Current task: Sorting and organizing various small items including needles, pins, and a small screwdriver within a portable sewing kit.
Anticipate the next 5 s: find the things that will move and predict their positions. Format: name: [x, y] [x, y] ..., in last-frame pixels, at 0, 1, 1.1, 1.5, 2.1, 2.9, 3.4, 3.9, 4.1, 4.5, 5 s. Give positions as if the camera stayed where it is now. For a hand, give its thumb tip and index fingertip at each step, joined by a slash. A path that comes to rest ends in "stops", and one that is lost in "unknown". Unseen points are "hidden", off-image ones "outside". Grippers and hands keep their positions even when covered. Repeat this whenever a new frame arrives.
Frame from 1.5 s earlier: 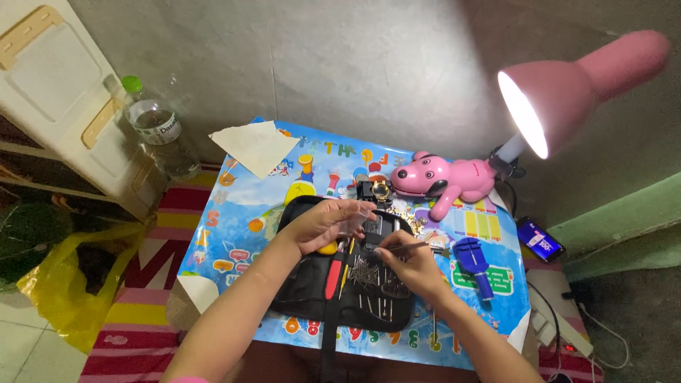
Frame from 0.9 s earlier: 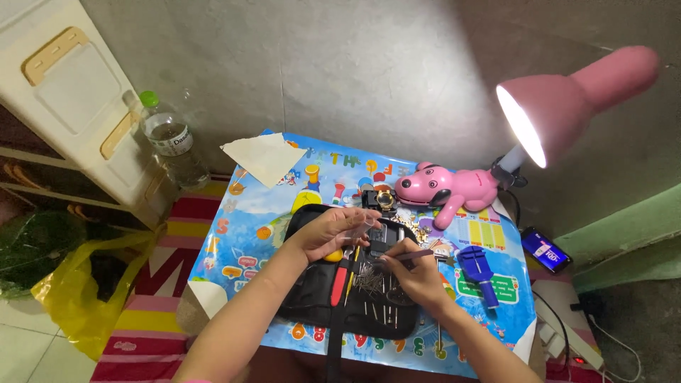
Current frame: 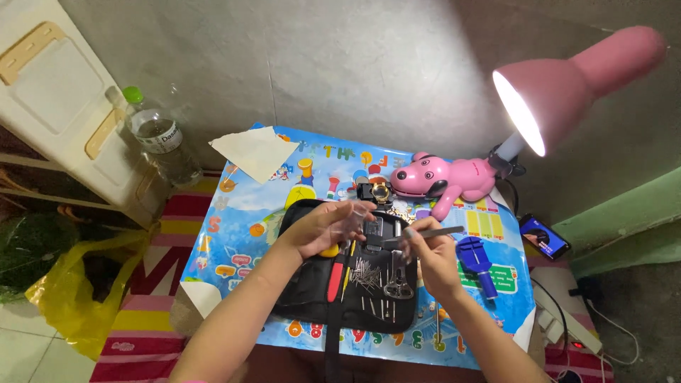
metal tweezers: [431, 233] [429, 238] [435, 235] [441, 242] [384, 265] [383, 268] [387, 270] [391, 270] [390, 274] [383, 281] [428, 238]
small clear plastic bag: [351, 224] [364, 224] [369, 228] [369, 228] [352, 220] [350, 223] [352, 222] [354, 220] [354, 219] [354, 221] [366, 228]
left hand: [352, 205]/[371, 207] [362, 218]/[377, 209] [367, 228]/[382, 217] [364, 223]/[380, 212] [356, 205]/[368, 204] [355, 212]/[369, 208] [357, 212]/[369, 207] [359, 212]/[370, 209] [359, 214]/[370, 209] [360, 217]/[371, 210] [367, 234]/[380, 221]
right hand: [408, 230]/[409, 233] [406, 234]/[408, 239] [414, 230]/[418, 235] [421, 233]/[415, 236] [362, 268]/[363, 267] [363, 270]/[363, 268] [364, 273]/[367, 270] [368, 278]/[368, 275] [366, 281]/[372, 278] [363, 287]/[368, 283] [419, 238]/[425, 237]

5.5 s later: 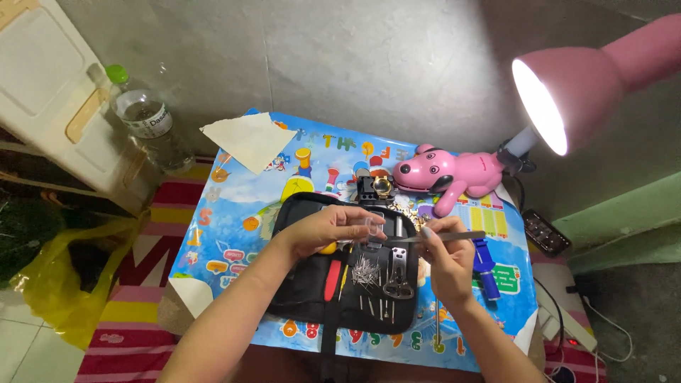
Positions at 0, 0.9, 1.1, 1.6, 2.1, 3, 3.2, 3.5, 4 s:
metal tweezers: [445, 237] [442, 251] [437, 250] hidden hidden hidden hidden hidden hidden
small clear plastic bag: [372, 231] [372, 242] [376, 240] [380, 258] [380, 258] hidden hidden hidden hidden
white paper tissue: [251, 139] [251, 139] [251, 139] [251, 139] [244, 145] [307, 174] [318, 178] [354, 214] [402, 288]
left hand: [369, 232]/[383, 221] [366, 256]/[386, 239] [368, 253]/[387, 237] [323, 175]/[321, 163] [246, 171]/[242, 171] [309, 199]/[305, 176] [316, 197]/[286, 193] [366, 229]/[382, 212] [387, 270]/[400, 266]
right hand: [427, 228]/[433, 231] [415, 248]/[435, 242] [412, 246]/[426, 241] [392, 250]/[396, 248] [399, 250]/[391, 234] [397, 206]/[395, 198] [394, 219]/[402, 214] [414, 230]/[416, 222] [432, 274]/[441, 270]

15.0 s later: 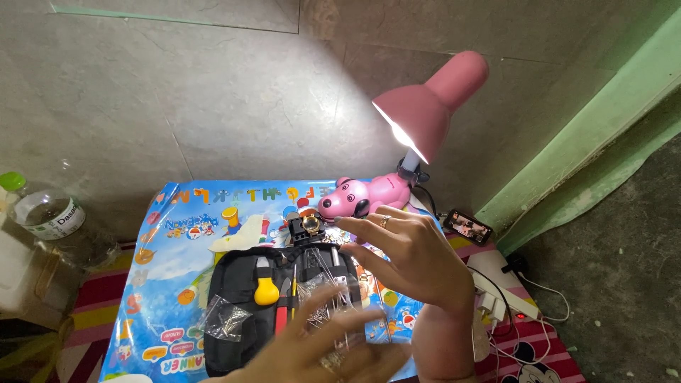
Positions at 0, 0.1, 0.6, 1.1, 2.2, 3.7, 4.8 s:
small clear plastic bag: [314, 288] [314, 288] [314, 288] [314, 288] [314, 288] [314, 288] [294, 270]
left hand: [377, 355]/[405, 350] [383, 335]/[376, 322] [349, 337]/[336, 313] [293, 256]/[301, 261] [250, 274]/[227, 246] [326, 312]/[316, 267] [312, 270]/[304, 266]
right hand: [349, 246]/[339, 222] [350, 246]/[338, 221] [347, 248]/[338, 226] [337, 254]/[327, 227] [319, 262]/[323, 265] [342, 272]/[337, 265] [325, 285]/[319, 279]

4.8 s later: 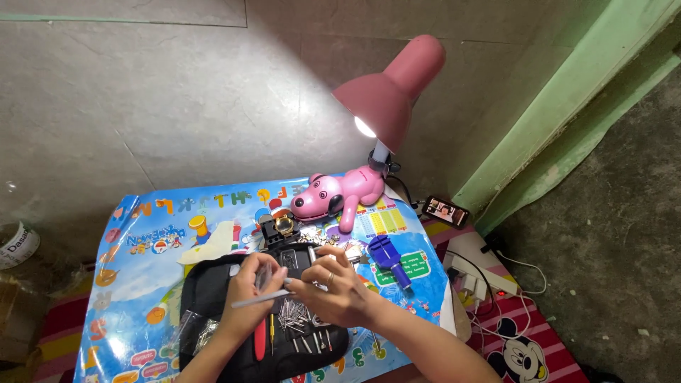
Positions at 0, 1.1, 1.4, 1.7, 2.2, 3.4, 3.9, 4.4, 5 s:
metal tweezers: [266, 297] [288, 295] hidden hidden hidden [288, 284] [306, 255] [319, 249] [300, 275]
small clear plastic bag: [265, 278] [280, 304] [286, 299] [286, 308] [284, 299] [275, 292] [254, 271] stops
left hand: [284, 275]/[276, 272] [288, 295]/[284, 291] [296, 295]/[290, 290] [296, 301]/[290, 293] [301, 295]/[289, 289] [283, 291]/[277, 284] [282, 265]/[269, 273] [286, 275]/[277, 267] [283, 277]/[274, 268]
right hand: [295, 290]/[288, 285] [292, 302]/[295, 294] [295, 296]/[301, 290] [292, 308]/[297, 302] [296, 301]/[295, 297] [307, 276]/[302, 269] [306, 253]/[305, 252] [313, 254]/[306, 250] [290, 285]/[288, 283]

